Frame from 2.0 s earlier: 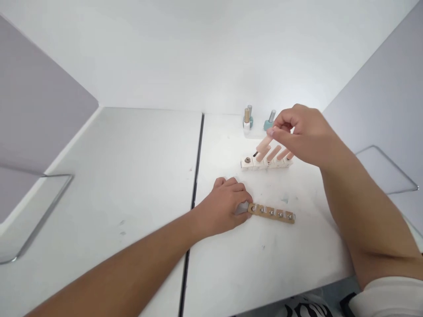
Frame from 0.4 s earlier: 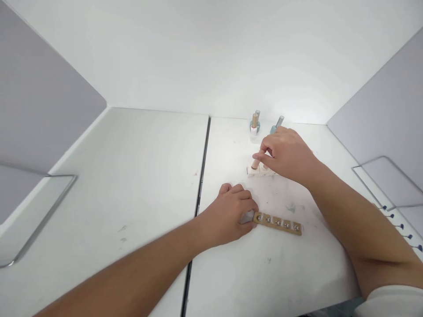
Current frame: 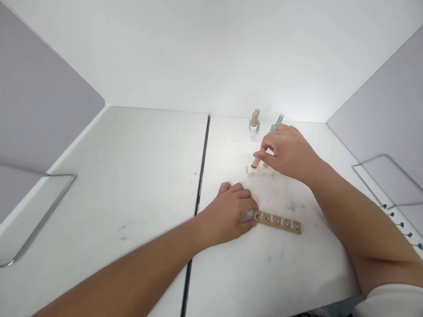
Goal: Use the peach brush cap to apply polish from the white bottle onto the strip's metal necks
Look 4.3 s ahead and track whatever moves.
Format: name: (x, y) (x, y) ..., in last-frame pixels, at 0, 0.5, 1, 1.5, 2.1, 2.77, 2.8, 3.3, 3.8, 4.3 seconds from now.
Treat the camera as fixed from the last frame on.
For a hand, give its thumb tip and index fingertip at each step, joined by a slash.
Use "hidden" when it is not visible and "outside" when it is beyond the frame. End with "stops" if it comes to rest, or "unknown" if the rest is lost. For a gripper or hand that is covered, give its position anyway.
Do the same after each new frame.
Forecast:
peach brush cap: (258, 158) (257, 159) (258, 157) (264, 151) (295, 177) (291, 204) stops
right hand: (254, 154)/(266, 163) (256, 154)/(266, 161) (260, 150)/(268, 156) (265, 146)/(275, 154) (304, 164)/(312, 175) (296, 192)/(308, 201) stops

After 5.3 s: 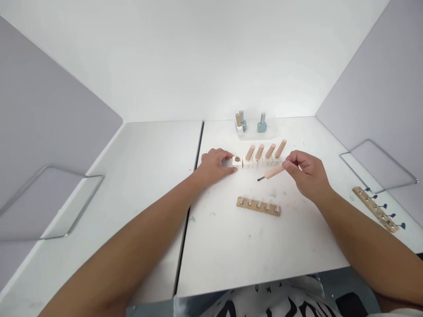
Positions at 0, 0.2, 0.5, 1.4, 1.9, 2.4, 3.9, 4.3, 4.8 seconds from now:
peach brush cap: (275, 172) (274, 172) (272, 173) (269, 172) (237, 175) (241, 172) (236, 175) stops
white square polish bottle: (237, 162) (237, 162) (237, 162) (232, 170) (222, 175) (222, 177) stops
left hand: (236, 169)/(233, 162) (236, 169)/(232, 163) (236, 169)/(232, 163) (226, 175)/(227, 168) (217, 180)/(217, 173) (218, 183)/(219, 176) stops
right hand: (283, 162)/(290, 171) (282, 164)/(289, 172) (280, 165)/(287, 173) (281, 165)/(286, 175) (242, 170)/(252, 176) (246, 171)/(254, 175) (237, 174)/(248, 177) (239, 172)/(249, 176) (241, 170)/(254, 177)

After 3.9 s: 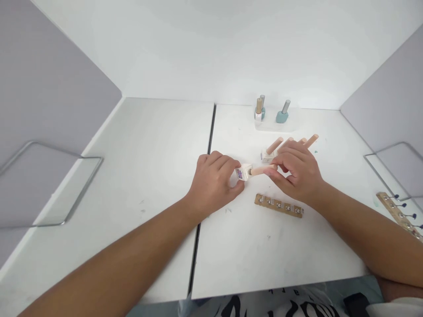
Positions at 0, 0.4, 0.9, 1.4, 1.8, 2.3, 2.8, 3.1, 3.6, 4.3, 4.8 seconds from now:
peach brush cap: (262, 170) (262, 170) (266, 171) (269, 171) (273, 168) (274, 166) (266, 169) (263, 170) (263, 171) (269, 168) (276, 163)
right hand: (264, 168)/(276, 173) (265, 167)/(277, 173) (270, 165)/(283, 174) (271, 169)/(287, 177) (280, 162)/(294, 172) (281, 159)/(294, 170) (270, 166)/(282, 173) (266, 168)/(278, 174) (266, 169)/(278, 175) (275, 164)/(285, 172) (283, 158)/(293, 168)

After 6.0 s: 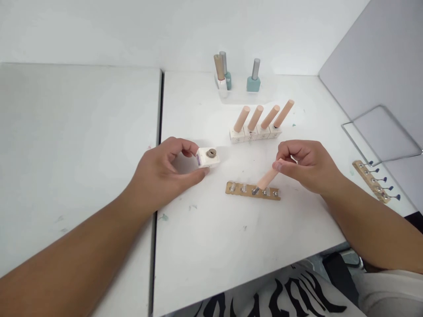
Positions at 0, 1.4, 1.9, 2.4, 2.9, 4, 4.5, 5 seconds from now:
peach brush cap: (269, 176) (272, 173) (274, 174) (272, 169) (272, 169) (269, 164) (256, 166) (250, 170)
white square polish bottle: (208, 158) (206, 157) (206, 157) (206, 158) (205, 158) (222, 167) stops
right hand: (270, 164)/(285, 169) (273, 162)/(288, 167) (276, 161)/(287, 167) (276, 156)/(286, 162) (277, 157)/(286, 162) (278, 164)/(287, 168) (260, 171)/(268, 170) (254, 175)/(259, 170)

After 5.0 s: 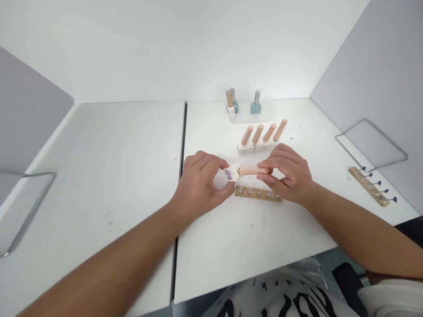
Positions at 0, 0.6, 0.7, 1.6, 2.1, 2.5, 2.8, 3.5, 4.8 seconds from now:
peach brush cap: (254, 171) (253, 169) (252, 170) (258, 172) (259, 171) (273, 166) (267, 176) (265, 176) (267, 180)
white square polish bottle: (232, 173) (232, 172) (231, 172) (233, 175) (233, 174) (231, 173) (224, 170) stops
left hand: (227, 178)/(226, 173) (226, 178)/(225, 172) (226, 178)/(225, 172) (228, 181)/(226, 175) (227, 181)/(226, 175) (226, 179)/(223, 175) (220, 177)/(217, 170) stops
right hand: (257, 175)/(261, 171) (260, 175)/(259, 172) (259, 175)/(259, 172) (259, 177)/(270, 176) (263, 171)/(271, 173) (282, 159)/(286, 167) (272, 166)/(281, 173) (269, 167)/(279, 172) (271, 170)/(277, 175)

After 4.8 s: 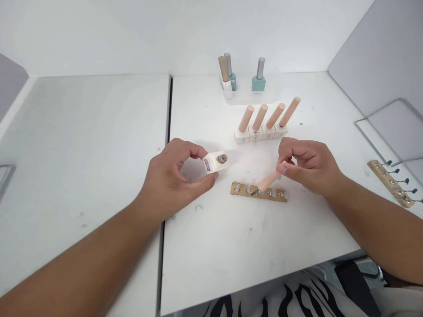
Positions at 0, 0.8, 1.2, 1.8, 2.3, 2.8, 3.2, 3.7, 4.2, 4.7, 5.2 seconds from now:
peach brush cap: (270, 178) (280, 166) (271, 170) (261, 173) (261, 172) (261, 172) (267, 167) (277, 158) (289, 170) (287, 174) (287, 170)
white square polish bottle: (215, 161) (228, 176) (229, 175) (230, 174) (230, 172) (230, 171) (229, 167) (229, 168) (216, 165) (215, 164) (212, 164)
left hand: (211, 171)/(205, 162) (225, 179)/(221, 174) (224, 179)/(222, 174) (225, 180)/(222, 174) (223, 177)/(221, 172) (223, 177)/(223, 171) (222, 173)/(220, 169) (225, 173)/(222, 169) (211, 175)/(205, 164) (210, 175)/(202, 163) (207, 173)/(199, 161)
right hand: (276, 166)/(283, 172) (292, 164)/(298, 169) (279, 170)/(287, 175) (261, 180)/(275, 180) (265, 178)/(276, 178) (263, 175)/(277, 177) (271, 168)/(284, 173) (293, 151)/(299, 164) (292, 157)/(302, 162) (288, 165)/(296, 165) (289, 163)/(297, 162)

